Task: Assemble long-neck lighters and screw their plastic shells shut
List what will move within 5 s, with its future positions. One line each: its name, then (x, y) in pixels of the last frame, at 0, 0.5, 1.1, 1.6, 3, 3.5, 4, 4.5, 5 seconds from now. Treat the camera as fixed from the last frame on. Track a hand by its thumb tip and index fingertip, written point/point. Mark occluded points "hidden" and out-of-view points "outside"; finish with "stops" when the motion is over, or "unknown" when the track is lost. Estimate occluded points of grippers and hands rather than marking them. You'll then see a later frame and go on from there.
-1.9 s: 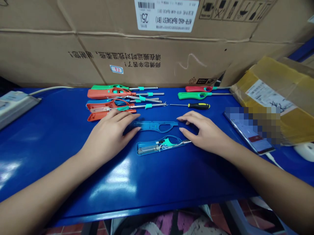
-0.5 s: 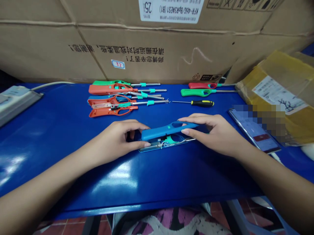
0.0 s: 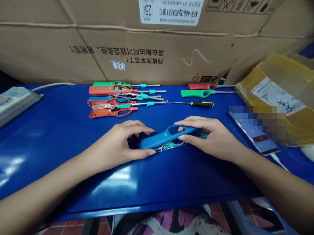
blue plastic lighter shell cover: (165, 136) (160, 142) (160, 144) (160, 144) (160, 143) (162, 140) (163, 144) (163, 138) (163, 139)
left hand: (155, 153)/(157, 134) (151, 152)/(154, 143) (149, 155)/(153, 146) (150, 155)/(154, 145) (152, 155)/(153, 143) (156, 151)/(155, 141) (157, 154)/(156, 147) (152, 147)/(153, 142) (154, 148)/(158, 138)
right hand: (180, 136)/(173, 126) (177, 144)/(171, 134) (178, 146)/(173, 139) (180, 147)/(176, 140) (179, 144)/(183, 139) (178, 145)/(182, 140) (179, 145)/(175, 141) (184, 139)/(181, 136) (182, 142)/(178, 139)

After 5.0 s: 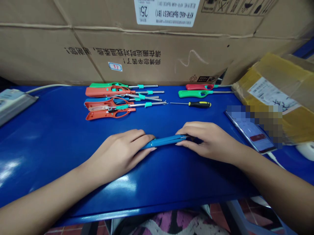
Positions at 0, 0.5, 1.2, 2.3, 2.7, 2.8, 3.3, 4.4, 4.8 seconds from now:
left hand: (152, 150)/(155, 140) (152, 149)/(156, 136) (156, 148)/(161, 137) (155, 145)/(159, 135) (159, 149)/(161, 141) (162, 155)/(164, 144) (164, 158)/(169, 146) (158, 156)/(162, 159) (158, 156)/(162, 158)
right hand: (180, 143)/(176, 140) (180, 141)/(180, 139) (172, 149)/(166, 133) (175, 141)/(169, 132) (168, 145)/(169, 151) (164, 149)/(164, 152) (163, 150)/(162, 150) (159, 148)/(157, 149) (160, 147)/(161, 152)

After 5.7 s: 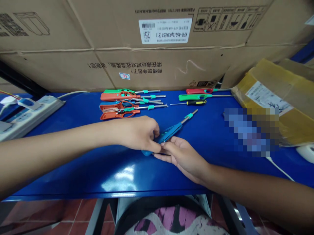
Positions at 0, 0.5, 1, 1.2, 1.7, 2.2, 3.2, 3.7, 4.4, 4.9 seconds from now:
blue plastic lighter shell cover: (164, 135) (166, 135) (167, 135) (167, 135) (167, 135) (165, 136) (165, 129) (148, 124) stops
blue long-neck lighter body with wiring: (168, 136) (169, 137) (170, 137) (171, 136) (170, 137) (168, 138) (167, 137) (163, 137) (158, 135) (158, 134)
left hand: (155, 147)/(151, 147) (156, 151)/(153, 147) (157, 153)/(154, 149) (157, 151)/(153, 148) (159, 156)/(154, 151) (158, 153)/(155, 150) (154, 147)/(155, 143) (141, 132)/(145, 122) (151, 143)/(156, 136) (150, 140)/(157, 137)
right hand: (157, 143)/(162, 146) (159, 146)/(161, 142) (157, 148)/(159, 138) (157, 147)/(159, 138) (156, 150)/(156, 137) (154, 152)/(154, 135) (154, 150)/(156, 136) (161, 153)/(160, 158) (178, 130)/(177, 131) (176, 131)/(175, 136)

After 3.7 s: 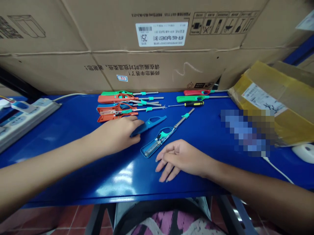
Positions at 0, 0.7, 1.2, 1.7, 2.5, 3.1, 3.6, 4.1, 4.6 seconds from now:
blue long-neck lighter body with wiring: (161, 139) (156, 137) (156, 137) (155, 136) (155, 136) (162, 138) stops
left hand: (139, 134)/(143, 124) (149, 146)/(154, 139) (148, 143)/(155, 139) (147, 143)/(153, 141) (146, 143)/(154, 139) (171, 140)/(172, 136) (172, 136)/(173, 137) stops
right hand: (159, 156)/(158, 161) (176, 132)/(175, 133) (174, 133)/(173, 138) (175, 134)/(173, 137) (173, 132)/(170, 133) (175, 130)/(173, 133) (180, 140)/(180, 137) (178, 135)/(179, 140) (178, 135)/(177, 136)

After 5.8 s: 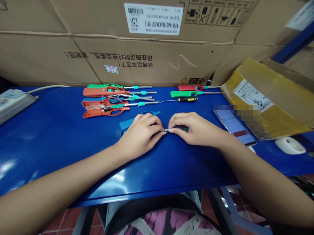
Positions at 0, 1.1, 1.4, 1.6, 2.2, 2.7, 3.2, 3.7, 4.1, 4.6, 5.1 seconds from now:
left hand: (165, 133)/(163, 134) (167, 134)/(166, 135) (166, 133)/(167, 134) (164, 130)/(168, 130) (163, 131)/(167, 132) (163, 133)/(168, 133) (164, 133)/(168, 129) (160, 137)/(165, 126) (148, 138)/(150, 132) (146, 136)/(150, 137) (148, 136)/(150, 135)
right hand: (171, 130)/(170, 134) (174, 131)/(175, 134) (174, 129)/(172, 131) (172, 129)/(170, 129) (169, 127)/(168, 131) (169, 128)/(170, 132) (167, 128)/(168, 130) (167, 129)/(170, 131) (161, 135)/(164, 134) stops

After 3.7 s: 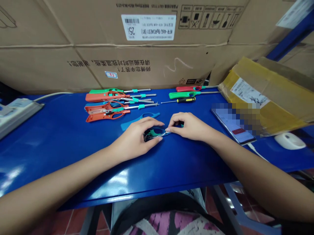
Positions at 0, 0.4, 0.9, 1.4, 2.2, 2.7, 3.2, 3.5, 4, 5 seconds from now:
left hand: (160, 137)/(164, 126) (149, 139)/(150, 133) (146, 137)/(150, 138) (148, 137)/(150, 136) (149, 141)/(154, 138) (148, 144)/(153, 139) (147, 143)/(152, 138) (147, 142)/(152, 138) (149, 145)/(154, 139) (150, 145)/(155, 139)
right hand: (166, 129)/(169, 131) (161, 135)/(164, 135) (161, 134)/(164, 134) (161, 133)/(164, 134) (163, 133)/(164, 135) (163, 131)/(162, 130) (159, 135)/(160, 133) (159, 134)/(161, 135) (161, 133)/(161, 134) (164, 132)/(163, 132)

